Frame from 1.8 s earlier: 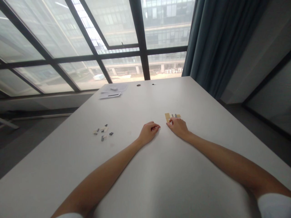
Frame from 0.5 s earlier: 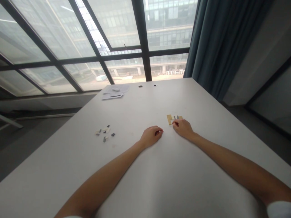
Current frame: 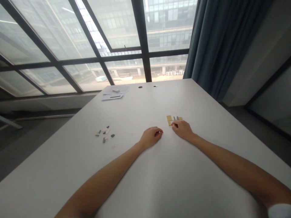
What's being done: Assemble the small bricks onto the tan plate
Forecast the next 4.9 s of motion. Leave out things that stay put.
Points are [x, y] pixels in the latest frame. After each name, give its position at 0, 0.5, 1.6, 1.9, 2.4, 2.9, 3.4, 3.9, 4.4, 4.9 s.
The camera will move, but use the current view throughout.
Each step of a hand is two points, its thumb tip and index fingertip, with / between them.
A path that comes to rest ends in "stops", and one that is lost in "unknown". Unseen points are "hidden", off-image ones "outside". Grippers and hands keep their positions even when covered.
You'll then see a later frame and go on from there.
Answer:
long gray brick: [104, 140] [104, 140] [104, 140] [104, 140] [104, 140] [104, 140] [105, 140] [107, 139] [108, 138] [152, 130]
left hand: [161, 133]/[163, 134] [161, 133]/[163, 134] [161, 133]/[163, 134] [161, 134]/[163, 134] [161, 134]/[164, 134] [152, 123]/[155, 123] [110, 138]/[110, 133] [104, 146]/[106, 139] [107, 140]/[108, 135] [151, 134]/[152, 128]
right hand: [174, 125]/[173, 127] [174, 124]/[174, 127] [166, 142]/[170, 143] stops

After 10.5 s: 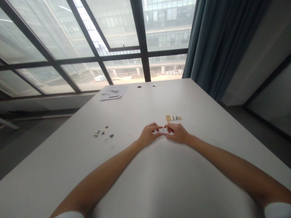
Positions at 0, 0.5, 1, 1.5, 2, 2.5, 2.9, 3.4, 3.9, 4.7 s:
long gray brick: [163, 130] [163, 130] [163, 130] [163, 130] [163, 130] [164, 130] [168, 123] [172, 119] [170, 123] [170, 123]
left hand: [163, 134]/[163, 128] [163, 134]/[163, 128] [163, 134]/[163, 128] [163, 134]/[163, 128] [163, 133]/[163, 128] [162, 133]/[163, 128] [162, 132]/[163, 128] [160, 126]/[160, 123] [166, 127]/[164, 124] [167, 127]/[166, 125]
right hand: [166, 134]/[165, 130] [166, 134]/[165, 130] [166, 134]/[165, 130] [166, 134]/[165, 130] [166, 134]/[165, 129] [166, 134]/[165, 129] [169, 126]/[169, 121] [173, 121]/[173, 119] [172, 124]/[171, 122] [172, 124]/[171, 123]

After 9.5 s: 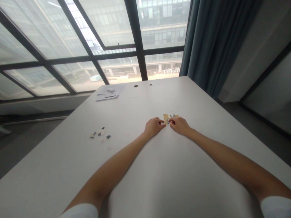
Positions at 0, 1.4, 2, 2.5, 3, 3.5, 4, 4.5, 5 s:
left hand: [165, 125]/[164, 123] [165, 125]/[165, 124] [165, 125]/[165, 125] [165, 125]/[165, 125] [161, 119]/[161, 123] [156, 121]/[156, 123] stops
right hand: [171, 123]/[169, 122] [171, 122]/[169, 122] [171, 122]/[169, 122] [172, 122]/[169, 122] [174, 118]/[171, 119] [164, 139]/[167, 141] stops

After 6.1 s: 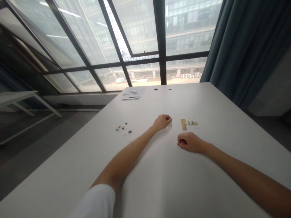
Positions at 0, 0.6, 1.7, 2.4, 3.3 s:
small white brick: [125, 134] [125, 134] [156, 132] [179, 132] [180, 131]
left hand: [171, 120]/[171, 122] [126, 133]/[125, 130] [155, 132]/[155, 132] [177, 132]/[177, 132] [178, 133]/[178, 130]
right hand: [180, 143]/[183, 145] [180, 144]/[183, 145] [179, 140]/[178, 141] [178, 134]/[176, 132] [180, 133]/[178, 131]

